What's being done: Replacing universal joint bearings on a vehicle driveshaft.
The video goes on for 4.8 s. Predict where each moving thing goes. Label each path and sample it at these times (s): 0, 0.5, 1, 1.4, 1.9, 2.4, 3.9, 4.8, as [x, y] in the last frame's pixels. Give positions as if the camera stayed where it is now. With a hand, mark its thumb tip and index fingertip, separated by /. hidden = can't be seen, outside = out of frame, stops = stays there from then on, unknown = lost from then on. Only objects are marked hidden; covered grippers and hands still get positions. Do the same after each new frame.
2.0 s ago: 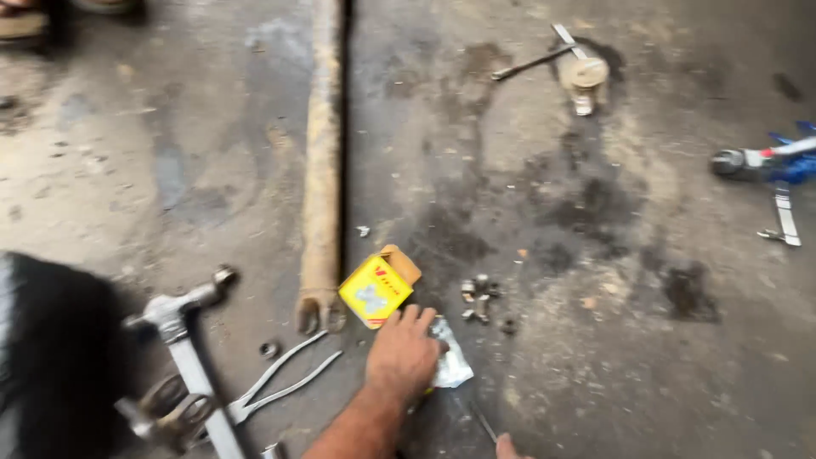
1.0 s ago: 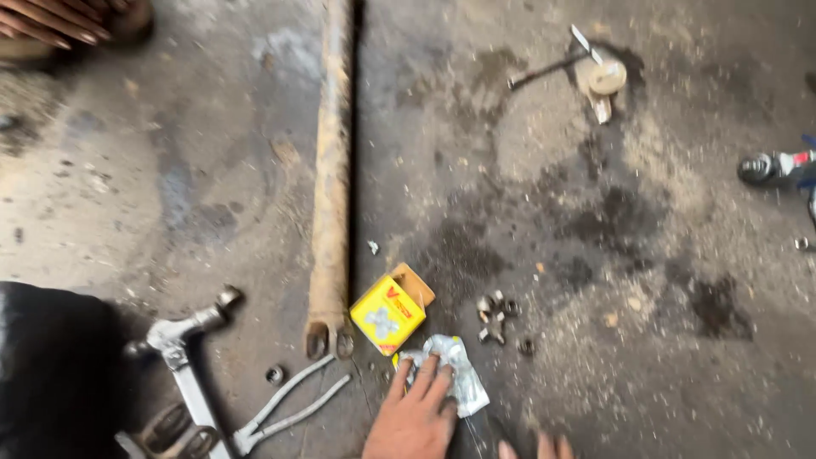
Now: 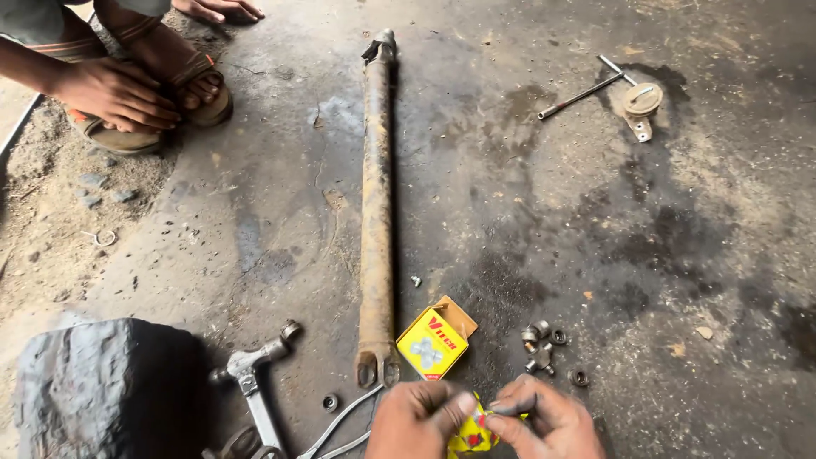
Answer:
silver and yellow plastic packet: [473, 431] [472, 423] [496, 398] [472, 405] [452, 391] [465, 398] [500, 380] hidden
shiny new universal joint cross: hidden hidden hidden hidden hidden hidden outside [598, 451]
left hand: [468, 402]/[466, 406] [416, 344]/[411, 340] [435, 351]/[440, 349] [386, 359]/[417, 334] [419, 379]/[433, 357] [450, 389]/[459, 376] [471, 387]/[470, 371] outside/[497, 451]
right hand: [498, 424]/[504, 419] [595, 454]/[560, 446] unknown

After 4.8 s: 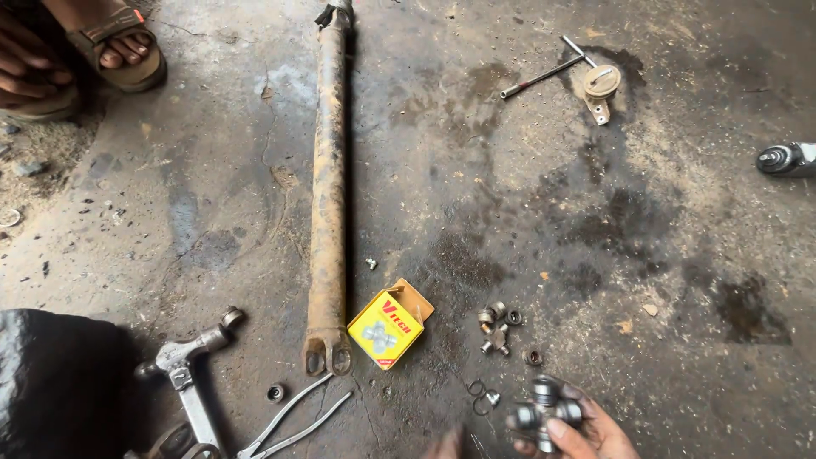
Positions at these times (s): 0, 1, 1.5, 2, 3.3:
shiny new universal joint cross: [544, 416] [390, 420] [304, 423] [255, 409] [251, 434]

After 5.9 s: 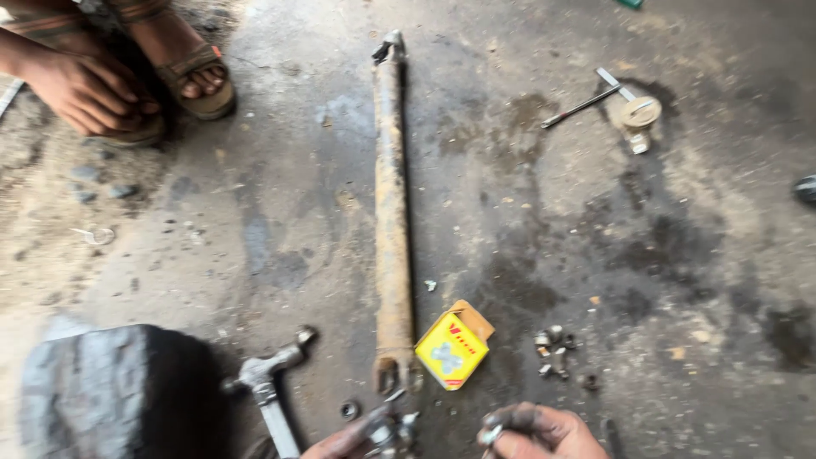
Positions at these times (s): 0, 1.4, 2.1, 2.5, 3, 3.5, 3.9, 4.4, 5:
shiny new universal joint cross: [390, 436] [420, 448] [419, 446] [418, 450] [420, 444] [423, 447] [429, 455] outside [433, 452]
small grease nipple: [490, 436] [439, 450] [437, 446] [439, 451] [438, 444] [440, 445] outside outside [450, 449]
left hand: [364, 434]/[388, 412] outside/[411, 401] outside/[414, 398] outside/[413, 402] outside/[415, 402] [406, 454]/[412, 402] outside/[422, 413] outside/[431, 419] outside/[430, 415]
right hand: [506, 436]/[493, 422] outside/[448, 436] outside/[449, 431] outside/[445, 436] [457, 446]/[451, 433] [464, 453]/[451, 431] [456, 453]/[463, 457] [459, 447]/[469, 447] [464, 436]/[460, 452]

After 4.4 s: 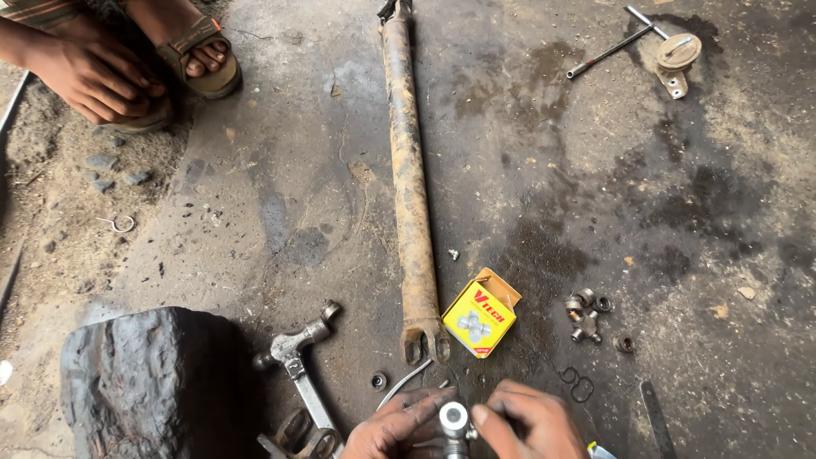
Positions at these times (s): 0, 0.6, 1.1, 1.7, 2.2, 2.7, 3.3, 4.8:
shiny new universal joint cross: [454, 433] [451, 425] [447, 426] [436, 413] [453, 390] [472, 395] [473, 373] [479, 373]
left hand: [438, 447]/[447, 392] [437, 441]/[446, 389] [404, 420]/[437, 397] [421, 415]/[421, 400] [409, 353]/[381, 339] [454, 329]/[427, 330] [457, 306]/[448, 306] unknown
right hand: [477, 419]/[487, 419] [482, 408]/[478, 424] [466, 421]/[472, 411] [464, 396]/[448, 396] [478, 392]/[456, 381] [483, 402]/[473, 377] [484, 380]/[475, 358] [486, 376]/[488, 357]

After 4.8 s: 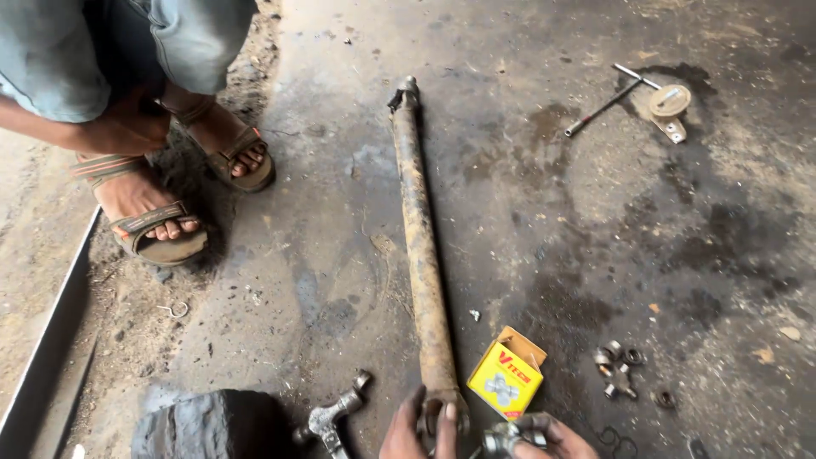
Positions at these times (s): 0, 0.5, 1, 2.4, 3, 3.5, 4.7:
shiny new universal joint cross: [513, 441] outside outside outside outside outside outside
right hand: [520, 444]/[521, 423] outside/[483, 451] outside/[487, 454] outside outside outside outside

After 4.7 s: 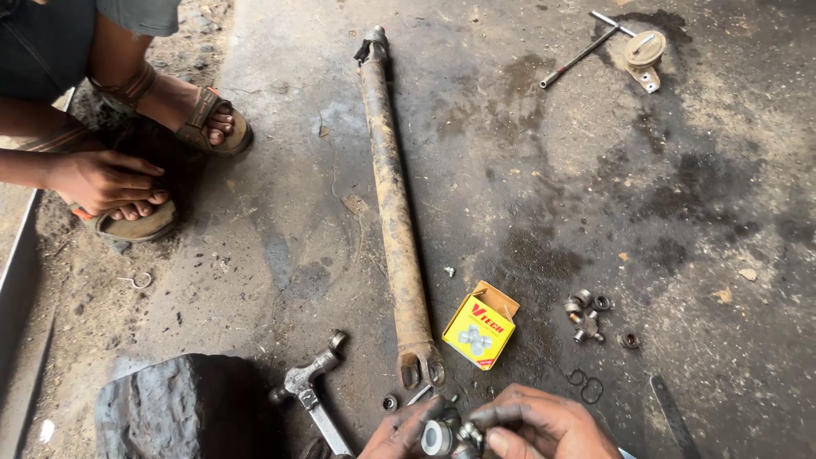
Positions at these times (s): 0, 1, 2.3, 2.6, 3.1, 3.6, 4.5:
silver pliers: [421, 398] [421, 398] [421, 398] [421, 398] [423, 415] [589, 252] [512, 371]
shiny new universal joint cross: [451, 440] [458, 455] hidden hidden hidden outside outside
left hand: [426, 407]/[435, 407] outside/[451, 433] unknown
right hand: [497, 437]/[481, 425] outside/[481, 451] [533, 422]/[510, 377] outside/[401, 450] [446, 434]/[433, 412] [718, 420]/[685, 349] outside

